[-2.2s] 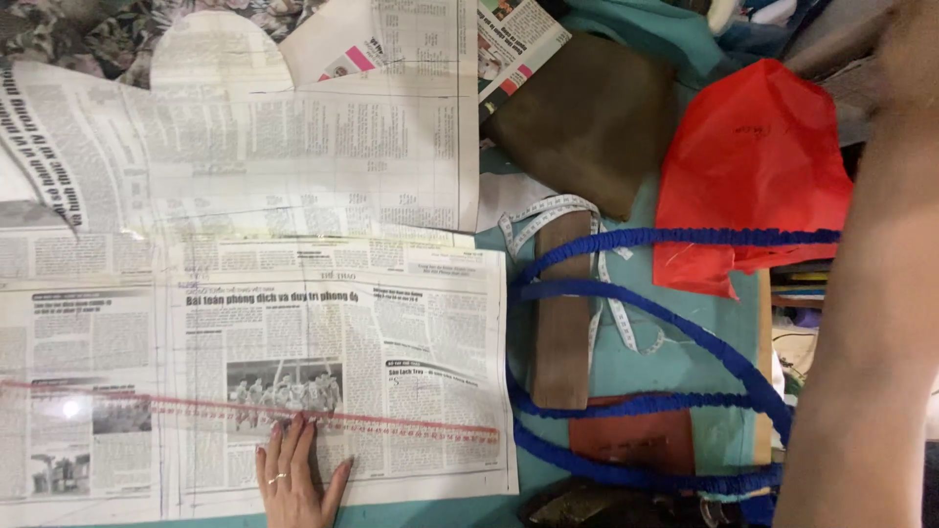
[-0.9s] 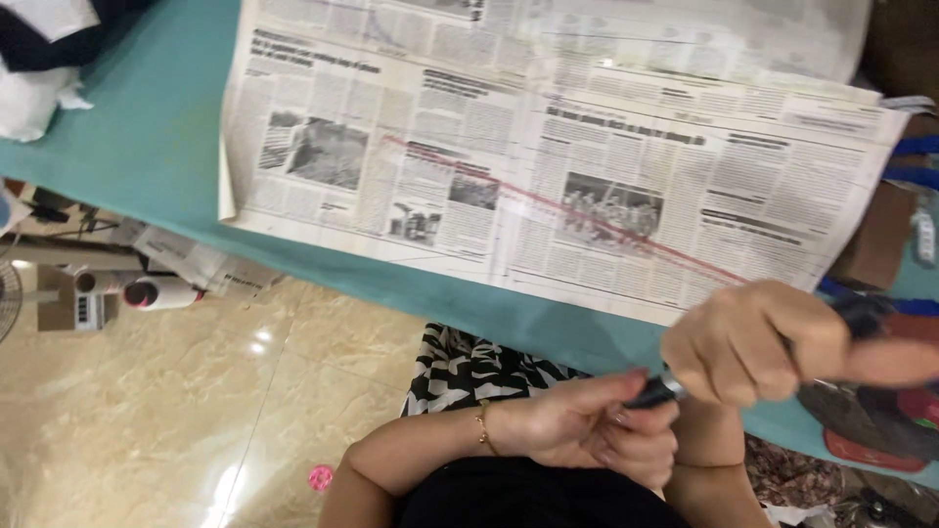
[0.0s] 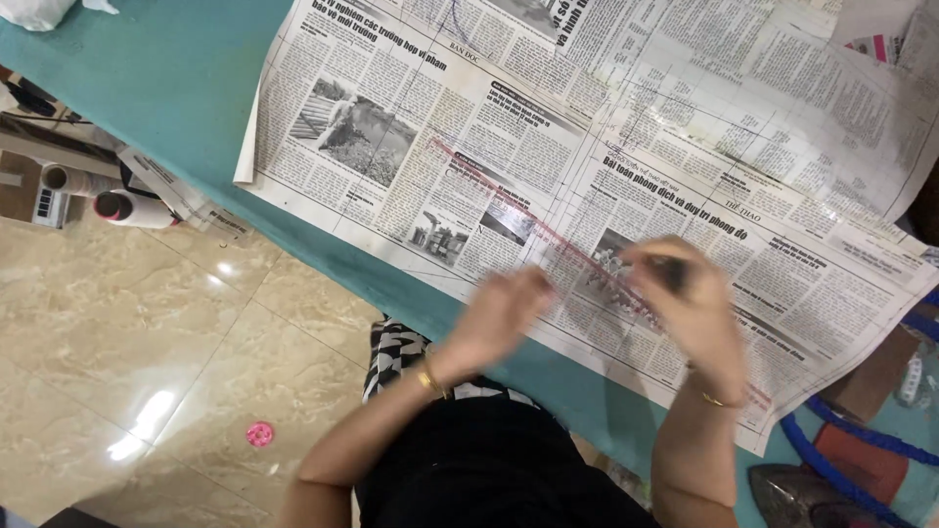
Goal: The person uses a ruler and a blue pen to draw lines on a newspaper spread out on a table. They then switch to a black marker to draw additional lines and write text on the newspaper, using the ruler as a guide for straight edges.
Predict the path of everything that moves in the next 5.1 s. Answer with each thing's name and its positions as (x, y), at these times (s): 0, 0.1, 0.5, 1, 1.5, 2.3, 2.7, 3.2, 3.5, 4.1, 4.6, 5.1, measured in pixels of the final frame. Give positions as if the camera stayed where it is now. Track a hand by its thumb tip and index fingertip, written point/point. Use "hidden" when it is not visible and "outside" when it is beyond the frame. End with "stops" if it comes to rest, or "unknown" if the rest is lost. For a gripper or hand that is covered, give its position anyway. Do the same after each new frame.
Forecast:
clear ruler with red markings: (590, 276) (590, 276) (586, 296) (501, 276) (493, 284) (496, 273) stops
black marker: (663, 271) (613, 271) (611, 299) (522, 286) (586, 336) (591, 317) (598, 314) (584, 276) (590, 288) (599, 291) (572, 286) (567, 280)
black marker cap: (400, 205) (372, 183) (279, 111) (214, 93) stops
left hand: (554, 298)/(548, 297) (464, 227)/(461, 216) (306, 118)/(283, 103) (386, 255)/(384, 219) (398, 295)/(403, 250) (401, 292)/(404, 244) (401, 293)/(407, 248) (401, 295)/(407, 251) (401, 292)/(409, 249) (401, 292)/(407, 248) (444, 303)/(448, 263) (466, 312)/(480, 273)
right hand: (631, 276)/(627, 261) (597, 270)/(601, 257) (586, 306)/(617, 287) (498, 291)/(513, 267) (557, 330)/(583, 312) (567, 318)/(590, 297) (575, 312)/(587, 295) (574, 266)/(582, 266) (575, 272)/(585, 281) (593, 274)/(596, 285) (555, 268)/(566, 277) (548, 263)/(559, 276)

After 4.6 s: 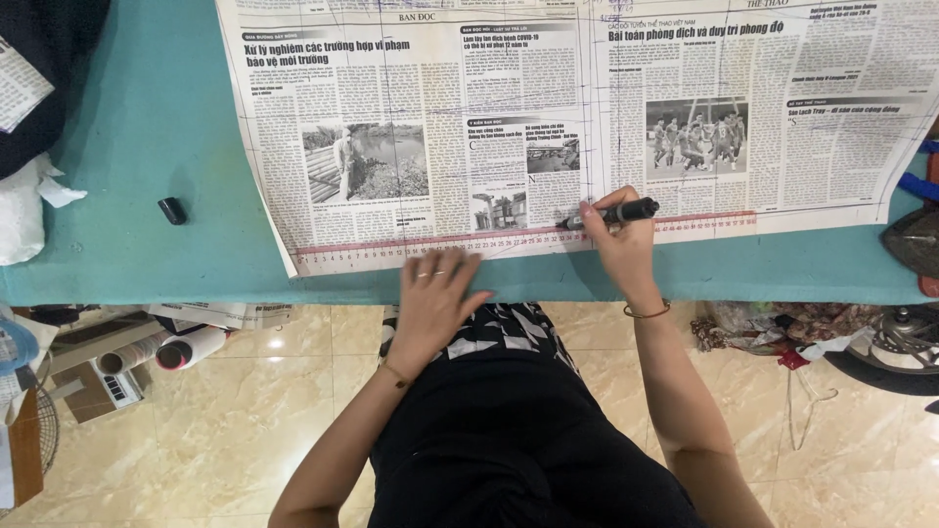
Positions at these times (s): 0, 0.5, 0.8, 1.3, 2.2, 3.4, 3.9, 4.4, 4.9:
clear ruler with red markings: (528, 242) (529, 241) (530, 239) (527, 241) (526, 240) (368, 108) (331, 27) (485, 99) (403, 211)
black marker: (609, 216) (601, 213) (632, 211) (624, 220) (631, 209) (548, 281) (518, 318) (536, 306) (547, 265)
left hand: (491, 293)/(475, 252) (518, 291)/(512, 248) (518, 290)/(512, 247) (517, 289)/(512, 247) (516, 288)/(512, 244) (396, 141)/(292, 94) outside (401, 132)/(425, 98) (389, 222)/(415, 196)
right hand: (584, 206)/(598, 210) (575, 205)/(591, 212) (606, 204)/(617, 210) (603, 210)/(613, 211) (608, 206)/(620, 203) (547, 291)/(555, 262) (492, 300)/(505, 283) (545, 306)/(539, 290) (542, 264)/(556, 251)

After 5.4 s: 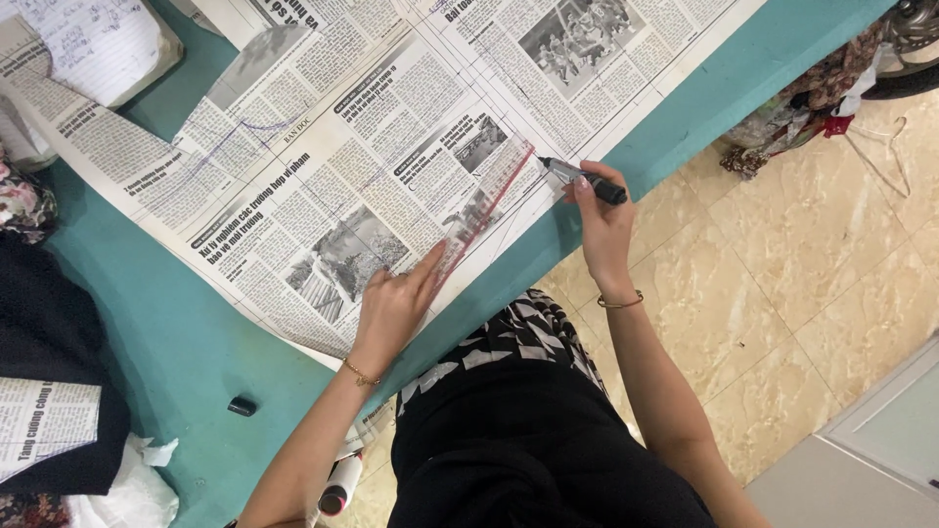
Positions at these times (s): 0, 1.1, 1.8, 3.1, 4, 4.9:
clear ruler with red markings: (443, 260) (447, 253) (445, 255) (383, 148) (546, 192) (544, 184)
black marker: (582, 180) (584, 173) (613, 174) (616, 264) (628, 237) (626, 231)
left hand: (437, 274)/(443, 245) (441, 269)/(443, 236) (439, 272)/(442, 237) (188, 86)/(176, 50) (480, 117)/(451, 75) (481, 112)/(455, 74)
right hand: (582, 182)/(581, 166) (582, 176)/(584, 159) (616, 175)/(616, 160) (593, 246)/(604, 225) (605, 236)/(607, 239) (602, 230)/(607, 239)

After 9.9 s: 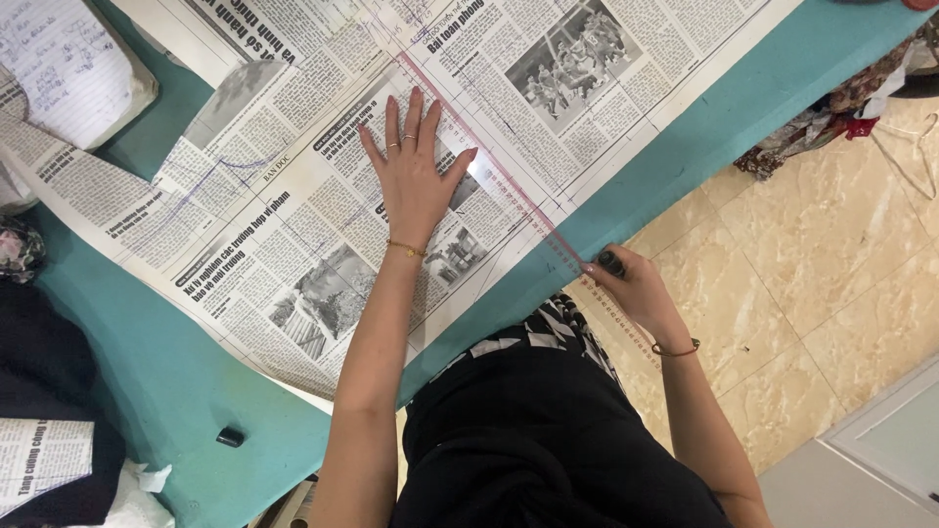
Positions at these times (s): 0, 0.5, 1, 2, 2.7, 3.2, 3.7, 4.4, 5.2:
clear ruler with red markings: (530, 217) (532, 216) (540, 221) (538, 215) (542, 220) (538, 217) (535, 217) (535, 223) (535, 245)
black marker: (610, 264) (612, 263) (641, 186) (436, 27) (481, 78) (542, 149) (584, 202) (637, 244) (611, 281)
left hand: (476, 149)/(438, 103) (475, 149)/(437, 105) (475, 145)/(431, 100) (473, 138)/(427, 96) (480, 149)/(431, 104) (495, 168)/(439, 111) (499, 167)/(441, 111) (498, 171)/(441, 114) (487, 193)/(426, 144)
right hand: (585, 267)/(586, 261) (584, 267)/(588, 264) (600, 188)/(603, 184) (413, 33)/(420, 22) (457, 85)/(467, 72) (518, 155)/(528, 142) (560, 208)/(571, 198) (611, 247)/(620, 242) (590, 286)/(601, 290)

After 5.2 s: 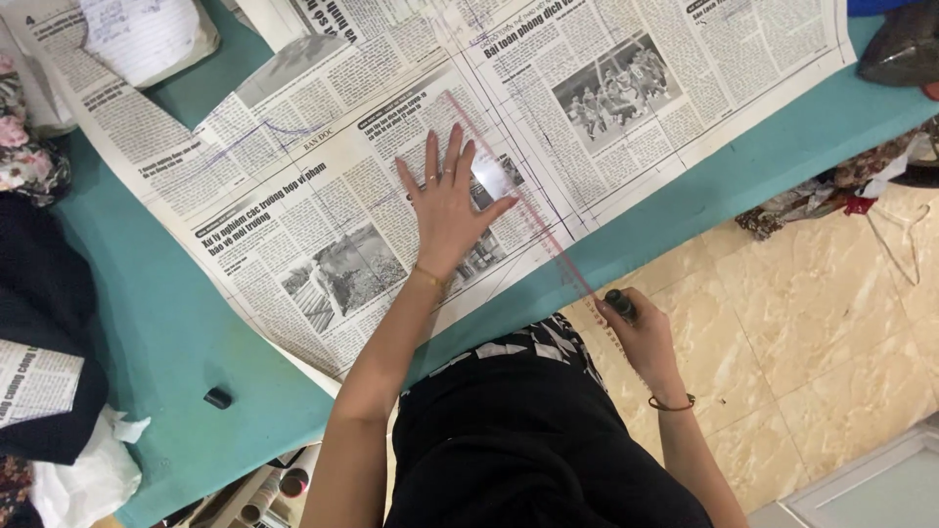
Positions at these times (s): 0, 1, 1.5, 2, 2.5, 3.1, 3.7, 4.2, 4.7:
clear ruler with red markings: (555, 257) (554, 233) (557, 232) (554, 236) (552, 221) (549, 219) (546, 215) stops
black marker: (621, 304) (623, 291) (623, 291) (618, 294) (621, 285) stops
left hand: (518, 200)/(468, 145) (509, 175)/(485, 132) (510, 172)/(491, 132) (507, 165)/(485, 125) (512, 166)/(482, 109) (519, 165)/(470, 100) (516, 160)/(468, 96) stops
right hand: (600, 304)/(609, 311) (601, 289)/(611, 295) (601, 290)/(607, 295) (595, 293)/(599, 292) (597, 280)/(611, 287) stops

